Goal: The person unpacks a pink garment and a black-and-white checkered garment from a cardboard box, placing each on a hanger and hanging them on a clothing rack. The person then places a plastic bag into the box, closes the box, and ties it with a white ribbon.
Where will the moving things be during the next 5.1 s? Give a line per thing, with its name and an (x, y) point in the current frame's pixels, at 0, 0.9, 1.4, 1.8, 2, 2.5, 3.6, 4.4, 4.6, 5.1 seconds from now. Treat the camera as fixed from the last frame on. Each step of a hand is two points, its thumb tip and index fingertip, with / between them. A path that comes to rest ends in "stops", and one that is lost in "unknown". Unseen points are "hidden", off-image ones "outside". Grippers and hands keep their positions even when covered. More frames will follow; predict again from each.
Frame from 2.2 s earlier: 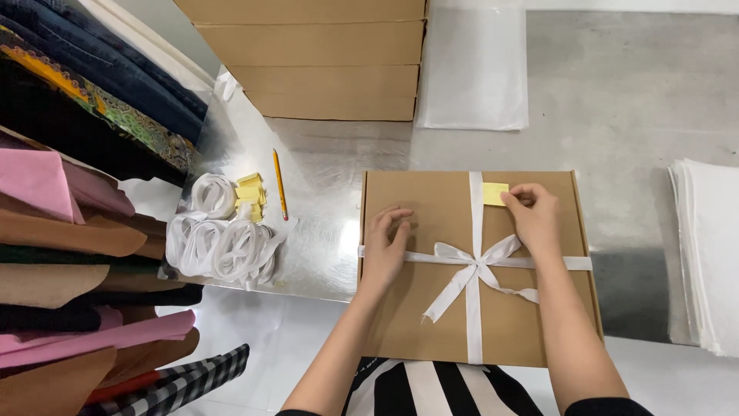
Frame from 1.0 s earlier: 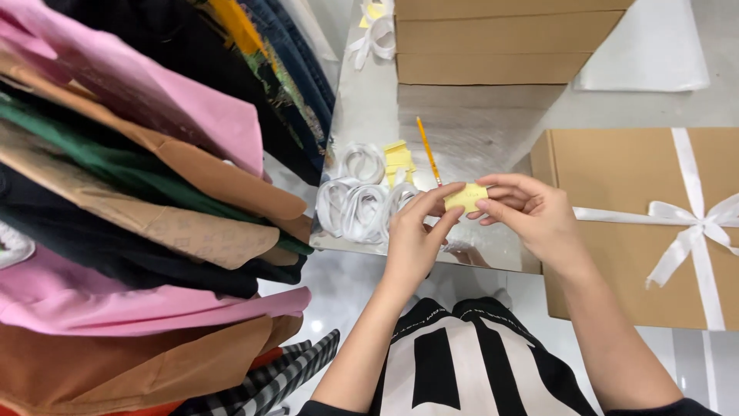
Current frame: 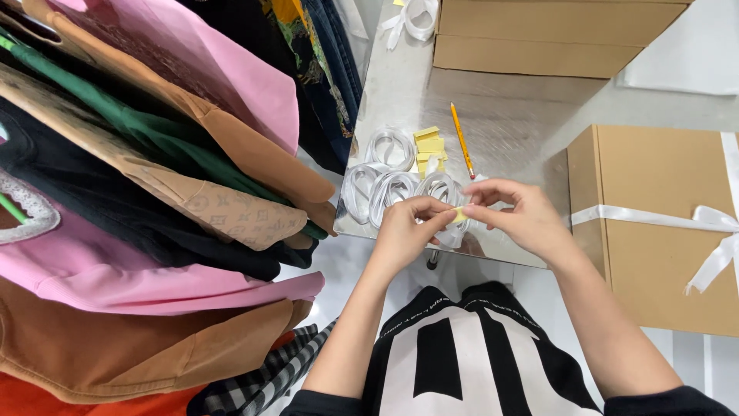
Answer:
yellow sticky note: (460, 215) (445, 156) (423, 128) (419, 129) (424, 122) stops
white ribbon: (716, 226) (716, 226) (716, 226) (716, 226) (716, 226) (716, 226) (698, 212) (698, 215) (709, 208) (709, 208)
left hand: (454, 215)/(458, 209) (435, 159)/(432, 158) (412, 138)/(413, 132) (407, 148)/(410, 140) (405, 150)/(408, 143) (482, 184)/(488, 174) (717, 268)/(708, 257) (629, 373)/(623, 360) (650, 404)/(645, 385) outside
right hand: (467, 212)/(465, 195) (456, 154)/(455, 151) (433, 125)/(433, 124) (428, 126)/(432, 119) (432, 124)/(440, 106) (560, 163)/(565, 167) outside outside outside outside

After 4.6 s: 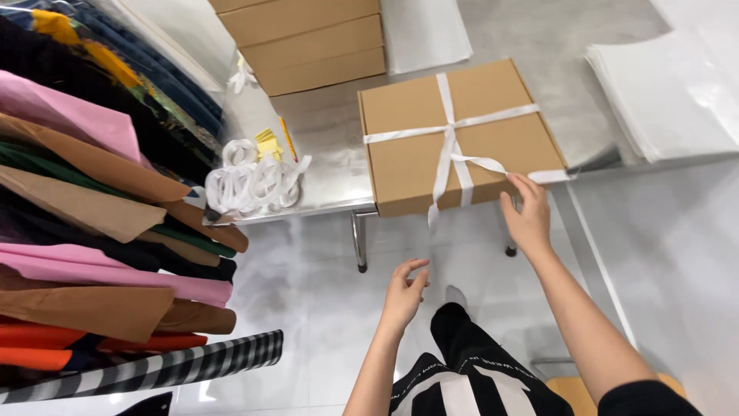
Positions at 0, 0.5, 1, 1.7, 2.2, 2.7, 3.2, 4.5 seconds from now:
white ribbon: (450, 133) (450, 133) (455, 137) (439, 160) (470, 227) (482, 243) (473, 130) (481, 104)
left hand: (424, 273)/(428, 265) (466, 285)/(472, 275) (429, 254)/(435, 245) (457, 243)/(456, 236) (403, 235)/(405, 230) (340, 246)/(346, 240) (352, 246)/(359, 239) (469, 89)/(461, 99)
right hand: (504, 194)/(508, 177) (519, 233)/(517, 221) (463, 181)/(470, 181) (456, 266)/(464, 242) (465, 285)/(466, 281) (488, 293)/(489, 285) (494, 281)/(493, 270) (490, 92)/(483, 91)

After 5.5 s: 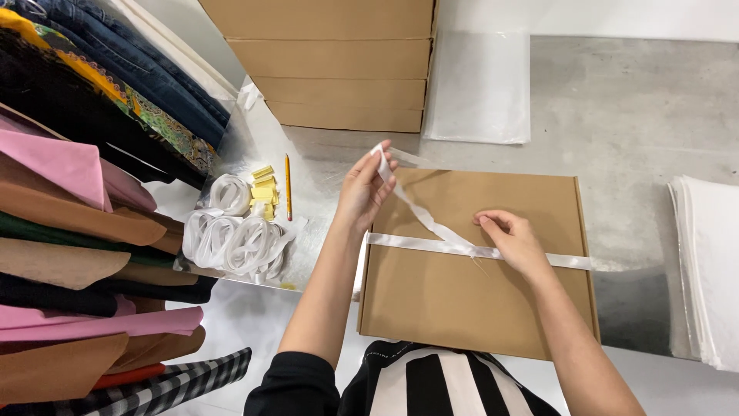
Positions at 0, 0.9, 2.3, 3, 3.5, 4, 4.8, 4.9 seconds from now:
flat brown cardboard box: (476, 260) (471, 254) (521, 337) (578, 346) (613, 247) (549, 211) (530, 231) (530, 231)
white ribbon: (445, 235) (462, 251) (535, 306) (396, 257) (363, 243) (383, 272) (392, 342) (423, 353)
left hand: (380, 153)/(387, 143) (377, 254)/(371, 233) (530, 310)/(523, 290) (386, 168)/(389, 173) (322, 175)/(331, 178) (374, 224)/(374, 229) (412, 315)/(414, 313) (431, 334)/(435, 331)
right hand: (482, 218)/(475, 213) (569, 283)/(579, 267) (633, 405)/(605, 397) (738, 406)/(704, 383) (701, 314)/(675, 312) (578, 272)/(571, 295) (471, 346)/(448, 337) (460, 356)/(436, 346)

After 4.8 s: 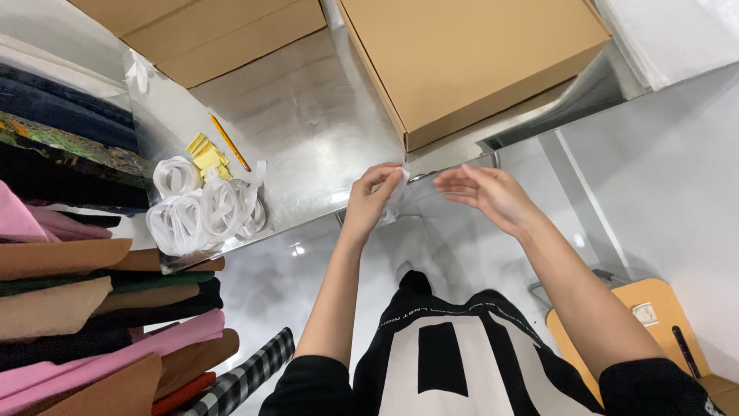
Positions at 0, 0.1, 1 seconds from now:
white ribbon: (395, 194) (422, 181) (631, 266)
left hand: (402, 172)/(404, 172) (425, 174)/(428, 173) (578, 240)/(598, 213)
right hand: (463, 165)/(441, 173) (457, 173)/(435, 183) (652, 274)/(617, 252)

